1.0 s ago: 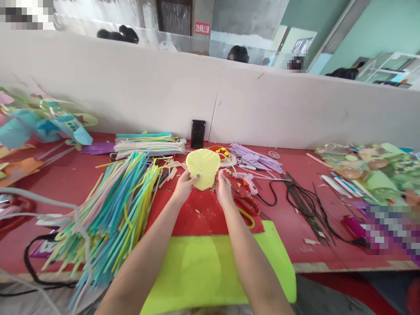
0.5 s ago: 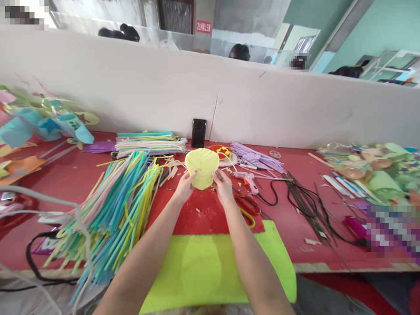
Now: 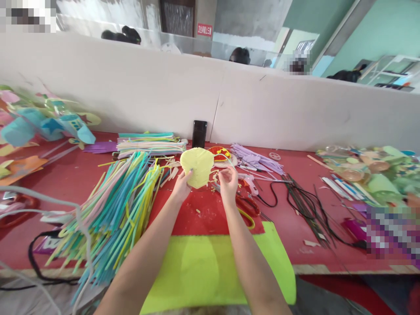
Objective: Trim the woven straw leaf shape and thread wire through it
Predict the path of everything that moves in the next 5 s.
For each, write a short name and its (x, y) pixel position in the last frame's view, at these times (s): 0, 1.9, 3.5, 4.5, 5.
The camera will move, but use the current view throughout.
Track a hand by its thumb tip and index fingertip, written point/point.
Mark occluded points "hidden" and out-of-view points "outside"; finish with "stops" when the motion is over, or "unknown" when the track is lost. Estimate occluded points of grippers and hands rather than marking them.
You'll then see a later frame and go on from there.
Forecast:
pale yellow woven leaf shapes: (198, 166) (194, 160) (206, 166) (210, 171) (209, 171)
left hand: (193, 171)/(194, 167) (208, 164)/(205, 166) (204, 173)/(204, 165) (199, 170)/(199, 168) (180, 166)/(200, 167)

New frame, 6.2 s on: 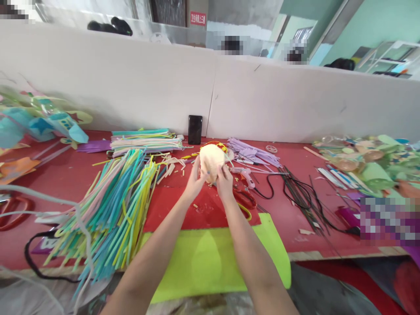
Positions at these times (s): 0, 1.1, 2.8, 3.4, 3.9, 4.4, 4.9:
pale yellow woven leaf shapes: (211, 162) (198, 148) (196, 146) (196, 148) (198, 150) (199, 152) (200, 154)
scissors with yellow and red handles: (243, 200) (228, 197) (212, 167) (213, 169) stops
left hand: (207, 172)/(199, 158) (199, 153)/(197, 150) (197, 148)/(195, 147) (196, 150)/(194, 148) (198, 152)/(197, 151) (200, 154)/(198, 152) (201, 155)/(199, 154)
right hand: (218, 168)/(214, 162) (238, 202)/(236, 193) (209, 165)/(204, 176) (209, 166)/(206, 177) (211, 167)/(207, 179) stops

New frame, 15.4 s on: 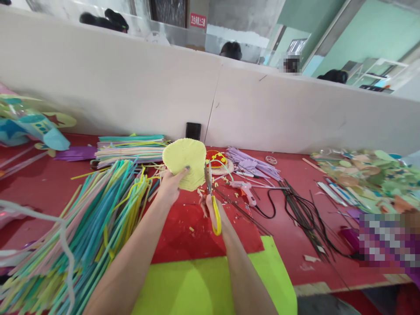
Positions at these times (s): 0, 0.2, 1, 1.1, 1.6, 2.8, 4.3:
pale yellow woven leaf shapes: (186, 163) (195, 170) (205, 177) (209, 180) (209, 180) (204, 177) (204, 177)
scissors with yellow and red handles: hidden (227, 193) (237, 194) (235, 194) (238, 196) (230, 190) (224, 191)
left hand: (190, 169)/(188, 162) (196, 175)/(195, 169) (207, 184)/(206, 179) (208, 186)/(208, 181) (209, 185)/(209, 179) (183, 169)/(198, 172) (194, 186)/(200, 184)

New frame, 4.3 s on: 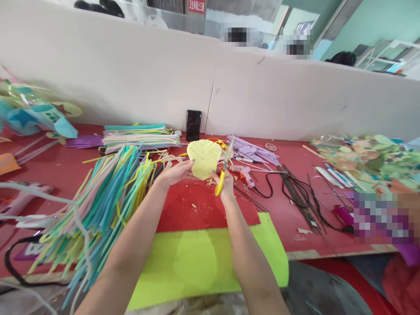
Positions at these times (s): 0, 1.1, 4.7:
scissors with yellow and red handles: (223, 171) (234, 169) (230, 171)
left hand: (195, 165)/(201, 164) (186, 157)/(191, 156) (191, 162)/(192, 157)
right hand: (211, 172)/(214, 171) (222, 167)/(222, 164) (217, 168)/(218, 174)

